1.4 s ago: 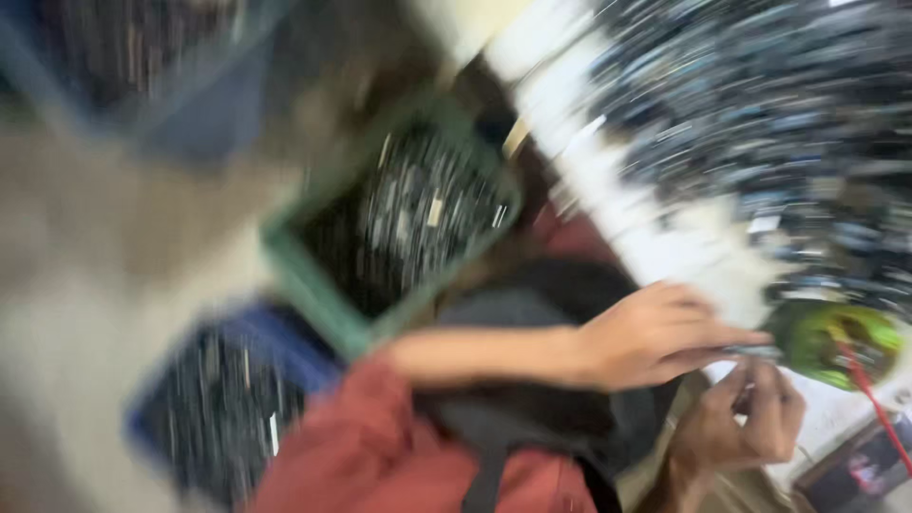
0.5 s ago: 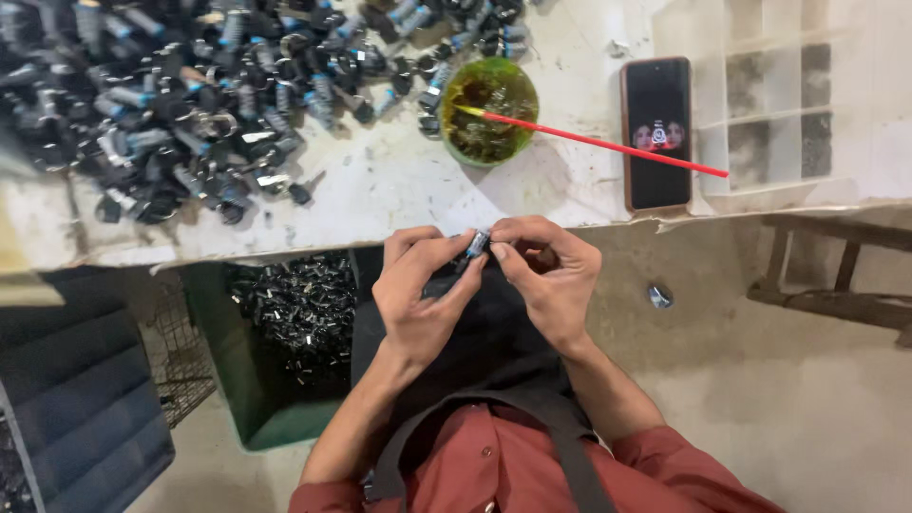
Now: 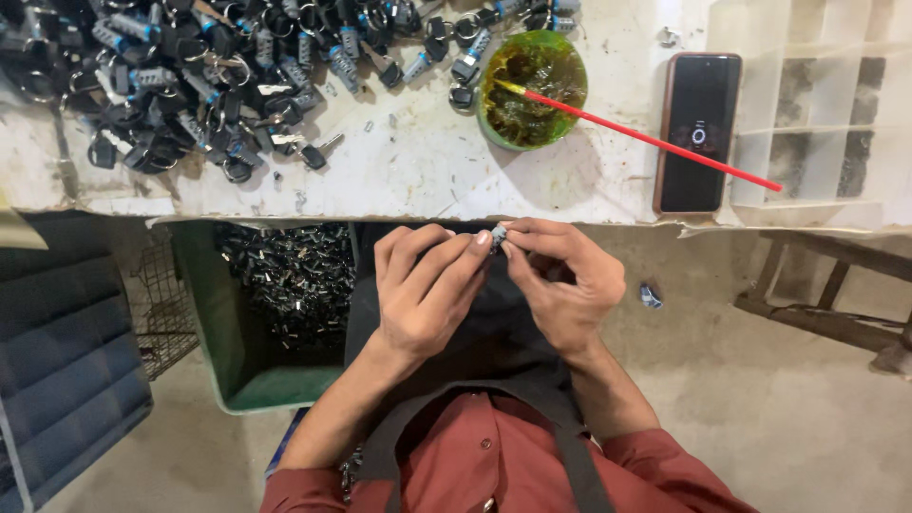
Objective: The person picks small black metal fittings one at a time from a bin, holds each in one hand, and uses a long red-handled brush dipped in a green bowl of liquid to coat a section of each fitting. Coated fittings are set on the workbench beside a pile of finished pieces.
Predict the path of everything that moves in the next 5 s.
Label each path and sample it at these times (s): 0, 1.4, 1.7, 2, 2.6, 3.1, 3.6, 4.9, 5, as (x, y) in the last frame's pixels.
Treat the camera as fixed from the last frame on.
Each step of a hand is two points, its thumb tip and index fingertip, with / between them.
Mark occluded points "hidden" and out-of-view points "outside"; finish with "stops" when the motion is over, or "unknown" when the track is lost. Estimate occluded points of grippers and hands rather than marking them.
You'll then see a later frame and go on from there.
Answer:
red-handled brush: (638, 135) (627, 156) stops
lock cylinder with black key: hidden hidden (274, 101) (266, 138) (464, 257) (471, 255) (473, 261) (498, 285) (503, 282)
left hand: (482, 262)/(483, 236) (315, 259)/(265, 228) (313, 136)/(295, 103) (293, 146)/(273, 119) (467, 268)/(440, 225) (449, 268)/(440, 246) (455, 270)/(445, 257) (486, 297)/(492, 288) (486, 290)/(491, 279)
right hand: (510, 246)/(519, 236) (627, 158)/(622, 149) (497, 210)/(507, 176) (476, 242)/(477, 194) (490, 251)/(490, 244) (484, 262)/(495, 258) (486, 270)/(497, 266) (514, 299)/(502, 279) (514, 289)/(505, 271)

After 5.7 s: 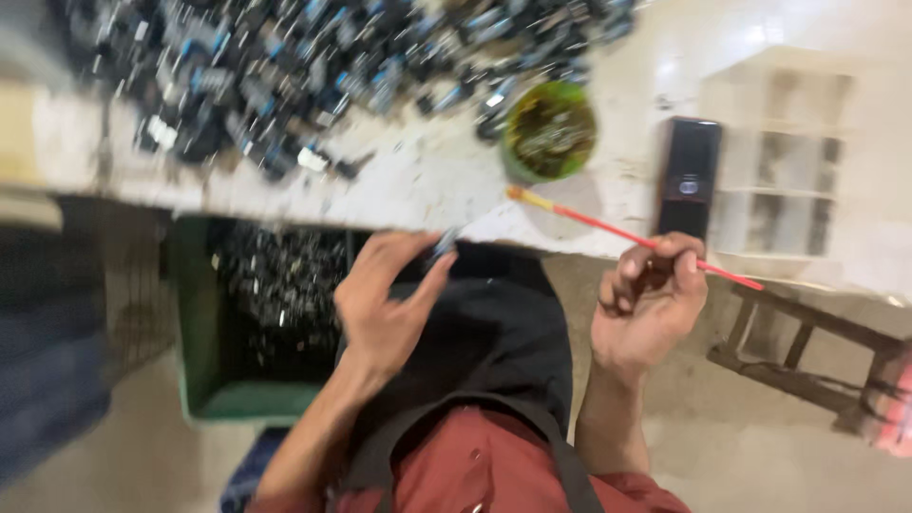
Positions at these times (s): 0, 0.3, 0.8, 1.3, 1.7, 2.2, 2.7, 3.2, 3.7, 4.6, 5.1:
red-handled brush: (634, 239) (596, 261) (650, 193) (622, 180) (622, 180) (622, 180) (622, 180) (622, 180) (622, 180) (622, 180) (649, 191)
lock cylinder with black key: hidden hidden hidden (384, 170) (390, 159) (403, 243) (404, 243) (504, 300) (494, 292) (499, 278) (475, 266)
left hand: (449, 258)/(434, 234) (462, 268)/(448, 239) (339, 267)/(309, 239) (357, 206)/(386, 174) (392, 177)/(380, 152) (411, 256)/(388, 229) (409, 255)/(397, 232) (473, 305)/(488, 286) (491, 307)/(480, 289) (492, 295)/(487, 275) (472, 281)/(462, 254)
right hand: (698, 257)/(664, 252) (663, 268)/(636, 272) (694, 198)/(665, 192) (459, 260)/(469, 206) (518, 247)/(516, 237) (493, 218)/(492, 213) (491, 252)/(491, 228) (518, 270)/(516, 262) (505, 277)/(502, 272) (512, 280)/(521, 273) (682, 200)/(657, 191)

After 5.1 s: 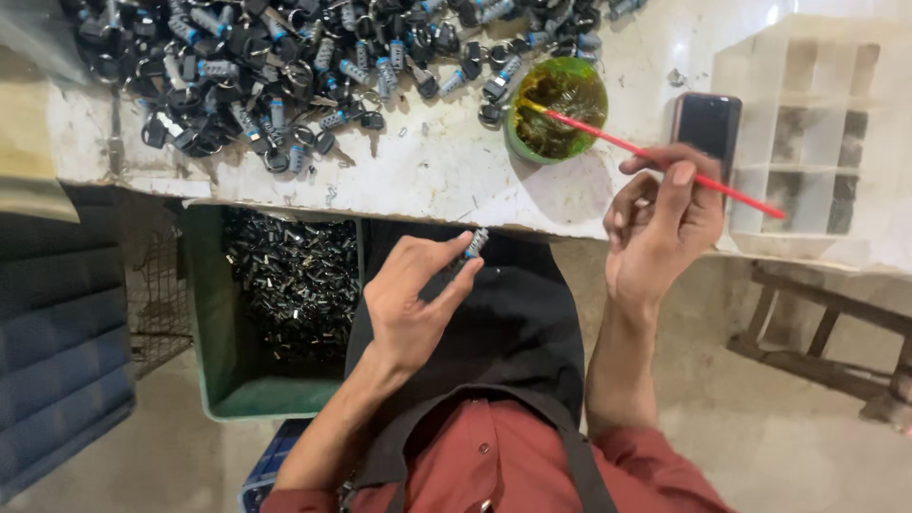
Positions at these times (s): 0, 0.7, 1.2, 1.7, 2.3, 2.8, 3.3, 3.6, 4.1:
red-handled brush: (653, 158) (606, 236) (648, 148) (648, 148) (648, 148) (648, 148) (600, 232) (701, 170) (646, 144)
lock cylinder with black key: (475, 245) (468, 226) hidden hidden hidden hidden hidden hidden hidden
lock cylinder with black key: (339, 118) (339, 118) (323, 118) (371, 221) (500, 259) (477, 250) (466, 226) (359, 236) hidden
lock cylinder with black key: (295, 155) (295, 155) (295, 155) (295, 155) (295, 155) (295, 155) (295, 155) (295, 155) (372, 177)
left hand: (471, 261)/(460, 233) (469, 245)/(453, 214) (353, 151)/(327, 116) (394, 229)/(377, 197) (491, 276)/(485, 242) (476, 267)/(466, 233) (468, 238)/(452, 210) (370, 248)/(342, 228) (410, 186)/(390, 168)
right hand: (688, 170)/(663, 163) (674, 242)/(649, 241) (581, 192)/(581, 186) (507, 246)/(513, 228) (511, 256)/(515, 247) (616, 201)/(620, 188) (666, 235)/(637, 235) (748, 194)/(719, 182) (474, 247)/(474, 203)

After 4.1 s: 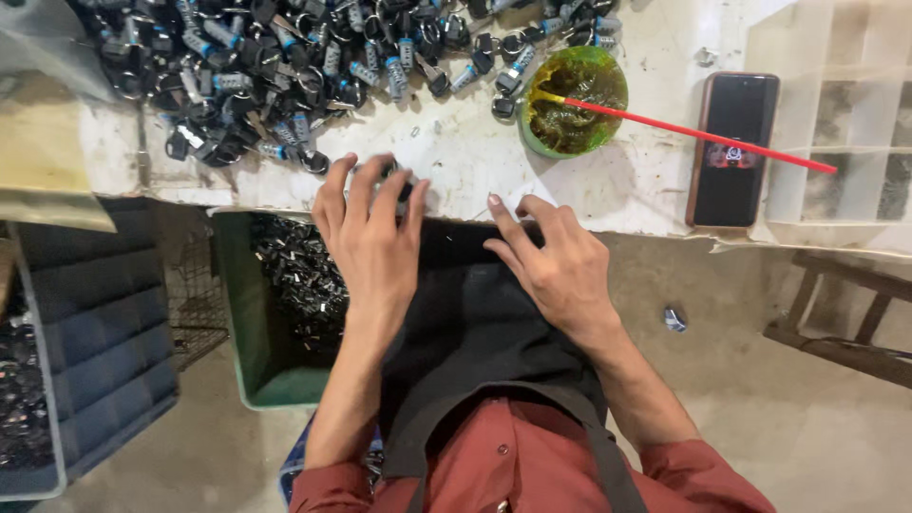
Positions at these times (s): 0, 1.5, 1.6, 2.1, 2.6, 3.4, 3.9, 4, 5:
red-handled brush: (684, 131) (684, 131) (684, 131) (684, 131) (684, 131) (622, 221) (674, 154) stops
lock cylinder with black key: (390, 177) (465, 234) (472, 238) (503, 252) (515, 253) (474, 220) hidden hidden hidden
lock cylinder with black key: (304, 134) (304, 134) (304, 134) (304, 134) (304, 134) (304, 134) (304, 134) (316, 133) (346, 142)
left hand: (427, 187)/(406, 170) (463, 253)/(448, 226) (471, 256)/(454, 231) (496, 271)/(484, 249) (500, 271)/(493, 249) (475, 239)/(456, 211) (326, 176)/(294, 159) (339, 153)/(316, 144) (354, 157)/(328, 132)
right hand: (494, 246)/(492, 202) (517, 190)/(521, 184) (519, 191)/(522, 183) (521, 247)/(533, 239) (531, 245)/(552, 234) (717, 222)/(677, 230) (587, 190)/(584, 186) (517, 233)/(541, 193) (518, 241)/(512, 227)

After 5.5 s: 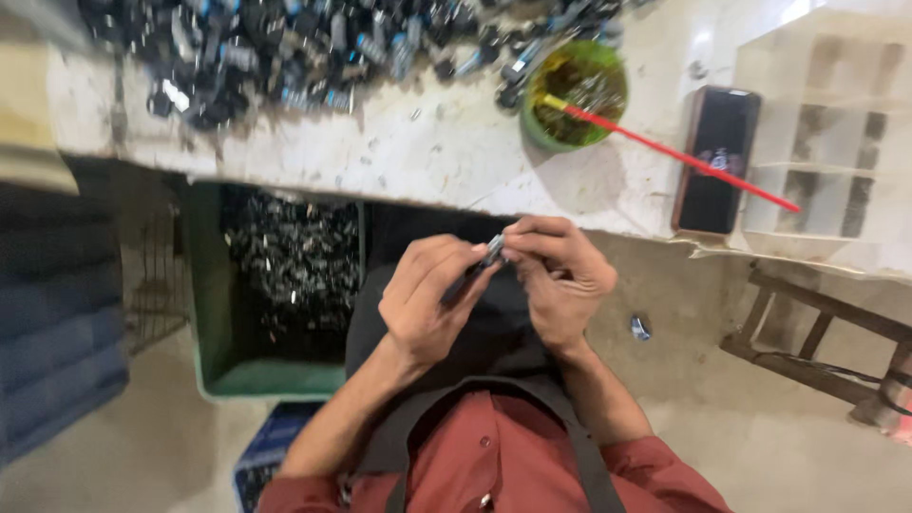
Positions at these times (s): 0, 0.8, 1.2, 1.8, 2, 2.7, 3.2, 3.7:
red-handled brush: (670, 154) (706, 181) (674, 211) (669, 149) stops
lock cylinder with black key: (492, 251) (471, 217) (475, 217) hidden hidden hidden hidden hidden
lock cylinder with black key: (333, 100) (333, 100) (333, 100) (327, 100) (325, 100) (431, 196) (500, 235) (514, 246)
left hand: (487, 262)/(473, 249) (472, 231)/(458, 213) (472, 235)/(456, 215) (332, 127)/(333, 88) (322, 142)/(335, 101) (421, 192)/(414, 181) (490, 256)/(484, 230) (498, 262)/(498, 251)
right hand: (510, 247)/(514, 240) (748, 180)/(708, 175) (733, 229)/(700, 221) (463, 209)/(470, 164) (421, 186)/(427, 114) (489, 213)/(482, 204) (532, 240)/(534, 231) (528, 258)/(537, 250)

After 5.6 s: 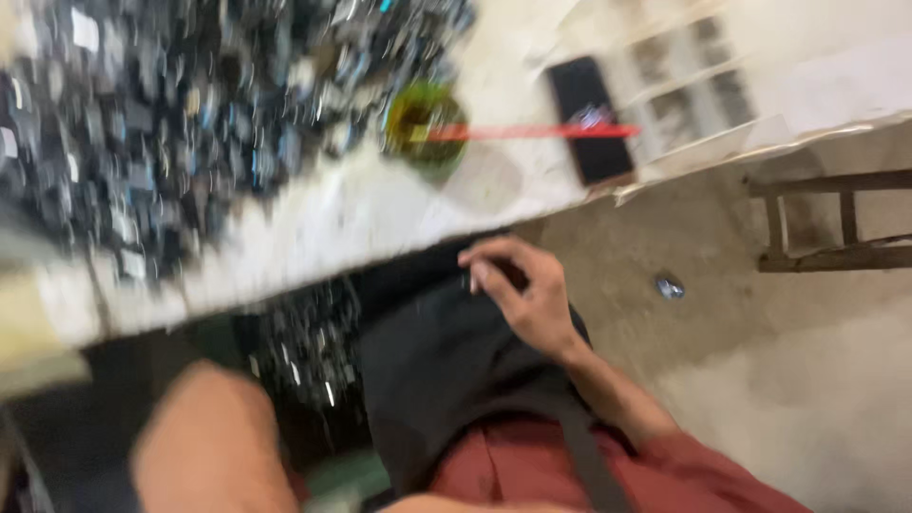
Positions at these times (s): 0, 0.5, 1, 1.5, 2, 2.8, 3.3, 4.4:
right hand: (480, 268)/(471, 261) (454, 285)/(445, 281) (459, 271)/(450, 265) (421, 248)/(408, 240) (459, 260)/(450, 252) (722, 120)/(727, 95) (763, 90)/(760, 69) (438, 212)/(401, 184)

